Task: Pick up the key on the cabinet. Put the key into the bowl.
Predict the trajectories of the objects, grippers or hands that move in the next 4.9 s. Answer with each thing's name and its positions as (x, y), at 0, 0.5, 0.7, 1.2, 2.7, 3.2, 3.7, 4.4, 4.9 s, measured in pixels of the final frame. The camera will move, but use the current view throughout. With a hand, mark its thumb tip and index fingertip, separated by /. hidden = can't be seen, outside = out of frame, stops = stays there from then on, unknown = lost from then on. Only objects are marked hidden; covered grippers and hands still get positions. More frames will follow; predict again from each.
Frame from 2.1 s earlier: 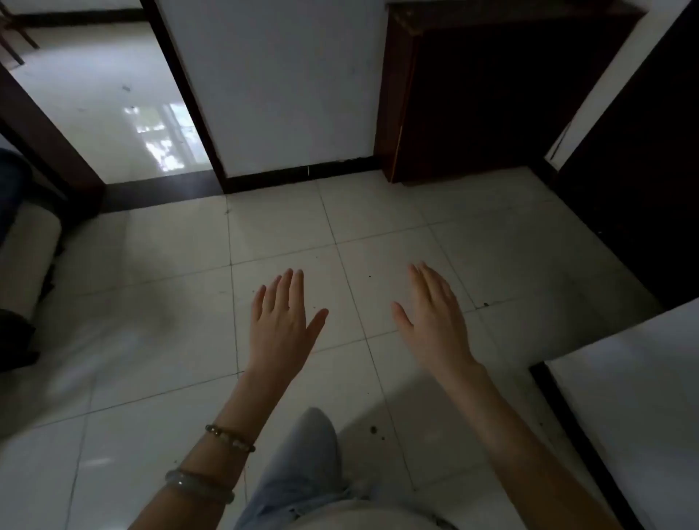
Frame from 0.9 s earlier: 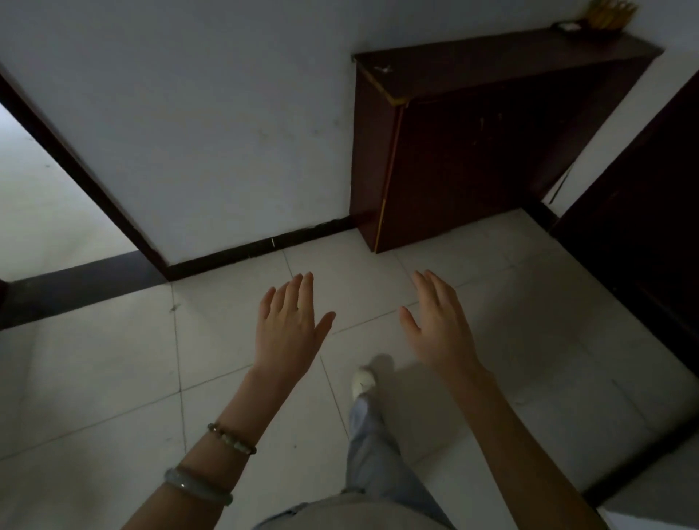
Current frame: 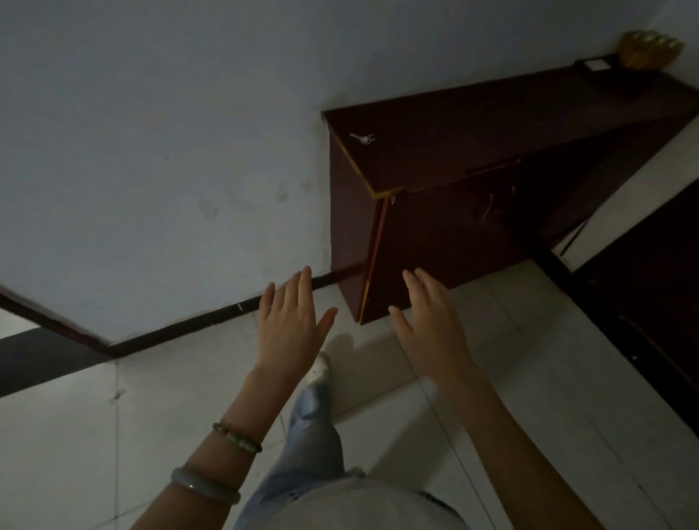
silver key: (363, 138) (363, 138) (363, 138) (363, 138) (456, 145) (575, 186) outside outside outside
left hand: (334, 310)/(302, 272) (336, 172)/(313, 155) (334, 166)/(316, 144) (331, 154)/(313, 131) (418, 151)/(412, 124) (530, 179)/(528, 148) (657, 204)/(647, 173) outside outside
right hand: (393, 305)/(406, 269) (370, 183)/(383, 161) (366, 169)/(378, 148) (373, 137)/(378, 124) (460, 133)/(459, 135) (584, 171)/(585, 170) outside outside outside

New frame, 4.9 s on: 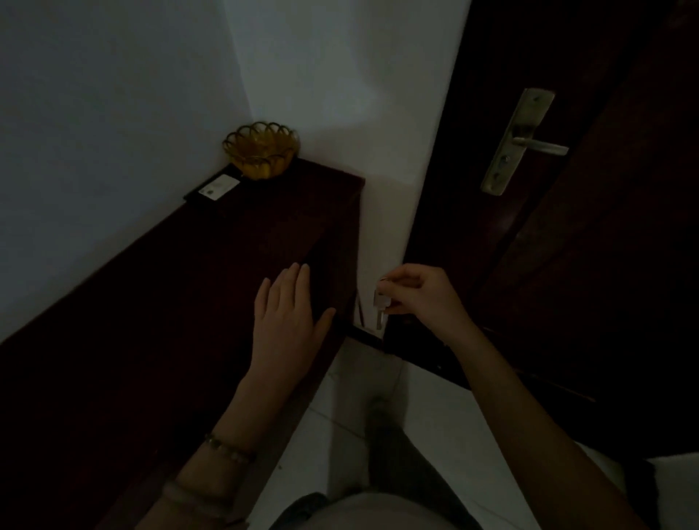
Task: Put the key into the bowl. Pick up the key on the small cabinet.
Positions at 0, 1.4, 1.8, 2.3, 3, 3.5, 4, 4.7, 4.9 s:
silver key: (381, 305) (269, 123) (266, 155) (266, 148) (268, 133) hidden hidden hidden hidden
left hand: (328, 310)/(300, 270) (265, 178)/(234, 159) (251, 185)/(217, 166) (225, 191)/(186, 177) (228, 306)/(182, 331) (304, 493)/outside outside unknown
right hand: (379, 283)/(379, 284) (264, 119)/(261, 117) (257, 152)/(254, 153) (237, 139)/(227, 125) (221, 269)/(174, 258) (279, 455)/(220, 500) outside unknown

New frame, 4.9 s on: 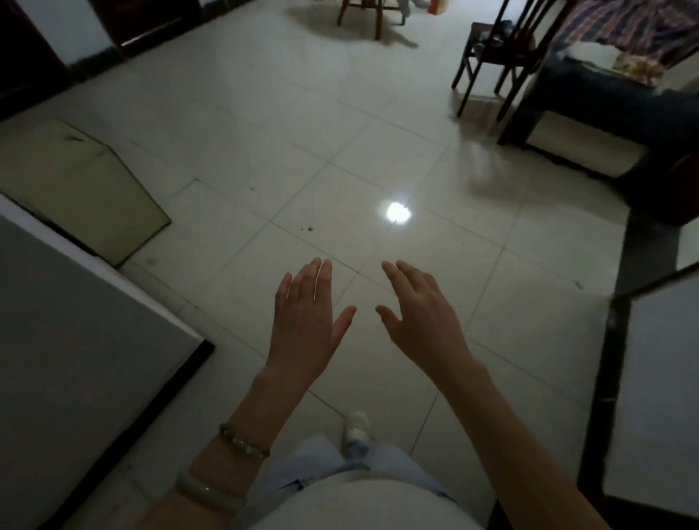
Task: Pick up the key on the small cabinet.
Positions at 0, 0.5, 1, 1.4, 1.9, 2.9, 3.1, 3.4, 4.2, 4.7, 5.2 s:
left hand: (351, 306)/(322, 263) (325, 203)/(295, 175) (282, 116)/(254, 95) (242, 70)/(214, 58) (187, 17)/(160, 12) outside outside (6, 8)/outside outside (42, 71)/(41, 88) (67, 115)/(65, 129)
right hand: (378, 308)/(388, 260) (343, 200)/(344, 164) (301, 111)/(297, 81) (256, 70)/(249, 44) (196, 16)/outside outside outside outside outside (44, 95)/(39, 101) (68, 135)/(66, 138)

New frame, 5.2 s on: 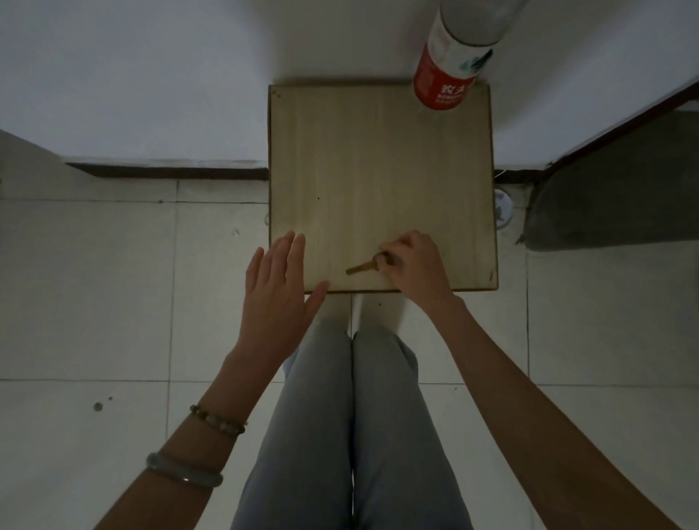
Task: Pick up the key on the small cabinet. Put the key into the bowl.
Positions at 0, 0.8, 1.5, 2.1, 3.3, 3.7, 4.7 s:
brass key: (369, 264) (304, 270) hidden hidden hidden hidden hidden
left hand: (325, 278)/(295, 242) (174, 318)/(71, 219) unknown
right hand: (381, 260)/(385, 253) (322, 260)/(317, 246) unknown

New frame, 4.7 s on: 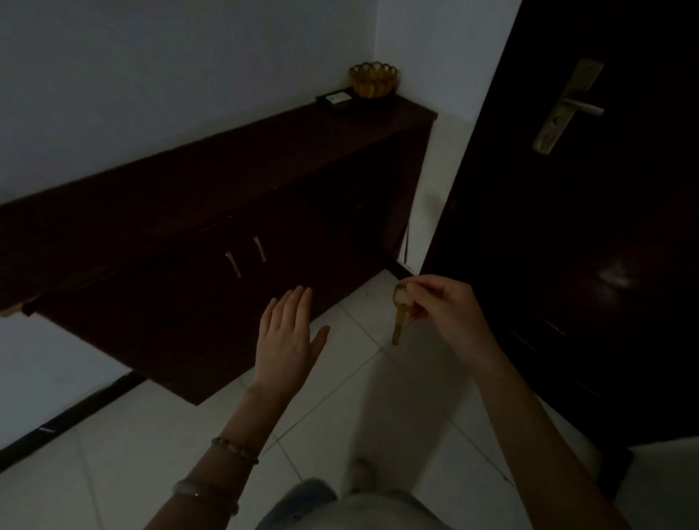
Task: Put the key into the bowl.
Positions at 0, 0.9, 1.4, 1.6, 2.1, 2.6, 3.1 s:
brass key: (401, 313) (386, 123) (385, 84) (390, 64) (376, 72) (375, 81) (381, 59)
left hand: (325, 329)/(302, 294) (350, 144)/(338, 120) (354, 101)/(341, 81) (359, 89)/(344, 72) (355, 83)/(338, 69) (356, 88)/(339, 75) (356, 81)/(337, 68)
right hand: (407, 284)/(400, 283) (393, 110)/(386, 103) (390, 72)/(384, 69) (394, 54)/(391, 48) (377, 65)/(373, 64) (376, 74)/(377, 77) (382, 63)/(379, 52)

